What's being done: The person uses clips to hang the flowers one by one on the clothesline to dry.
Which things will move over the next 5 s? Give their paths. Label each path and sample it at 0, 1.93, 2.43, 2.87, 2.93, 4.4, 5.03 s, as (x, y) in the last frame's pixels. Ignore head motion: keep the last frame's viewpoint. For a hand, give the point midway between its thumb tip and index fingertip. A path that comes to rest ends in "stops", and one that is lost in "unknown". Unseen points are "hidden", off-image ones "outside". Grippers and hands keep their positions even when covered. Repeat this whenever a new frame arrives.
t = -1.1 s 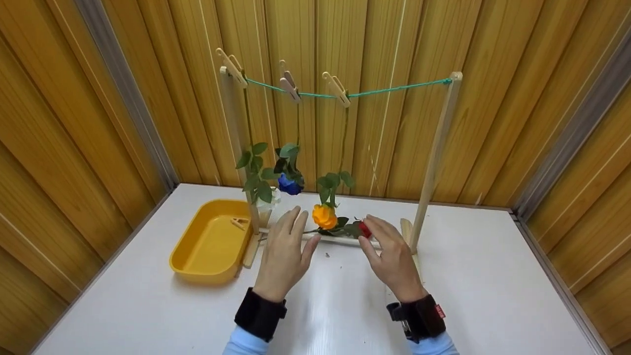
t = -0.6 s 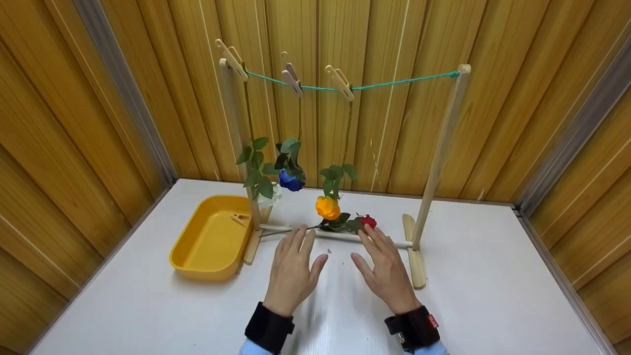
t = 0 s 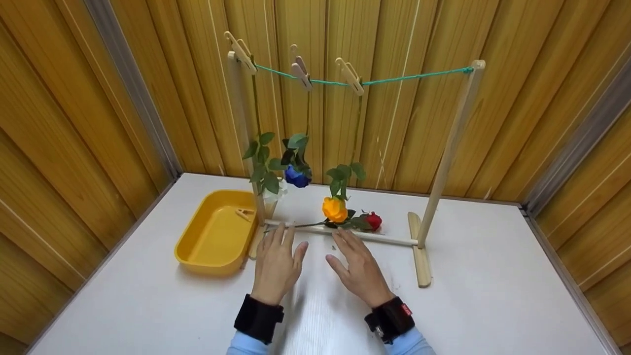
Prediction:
beige clothespin: (245, 213) hidden hidden hidden hidden (310, 208) (333, 236)
right hand: (336, 248) (280, 238) (283, 239) (289, 237) (290, 237) (339, 220) (350, 243)

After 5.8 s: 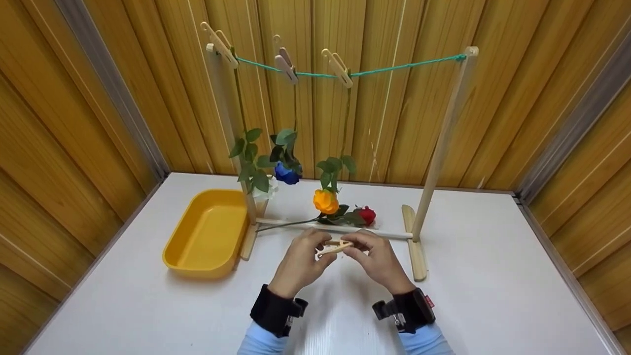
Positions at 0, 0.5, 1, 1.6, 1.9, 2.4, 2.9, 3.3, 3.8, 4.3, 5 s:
red rose with leafy stem: (341, 218) (341, 218) (341, 218) (333, 219) (332, 218) (334, 219) (341, 215) (351, 216) (361, 238) (369, 267) (377, 276)
right hand: (347, 247) (344, 251) (349, 251) (354, 225) (350, 222) (357, 224) (367, 218) (380, 224) (389, 248) (395, 276) (395, 268)

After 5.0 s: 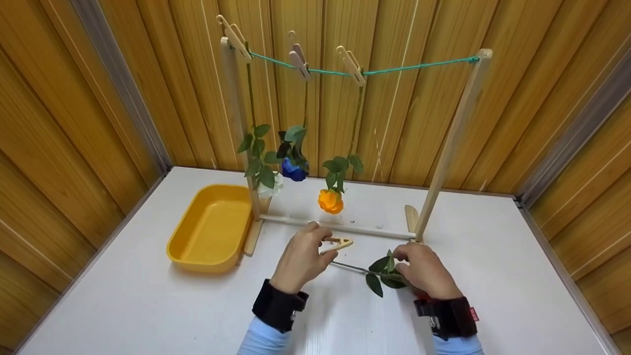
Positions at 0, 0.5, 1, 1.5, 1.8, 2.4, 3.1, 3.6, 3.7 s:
beige clothespin: (339, 244) (338, 243) (339, 243) (339, 242) (338, 235) (329, 224) (349, 191) (366, 163) (371, 156)
red rose with leafy stem: (382, 274) (372, 280) (391, 271) (394, 271) (401, 265) (381, 244) (391, 228) (392, 214) (393, 210)
left hand: (340, 249) (338, 248) (339, 248) (339, 248) (340, 241) (332, 228) (351, 194) (367, 167) (370, 163)
right hand: (399, 267) (366, 267) (355, 277) (361, 271) (365, 255) (377, 235) (391, 215) (398, 198) (399, 196)

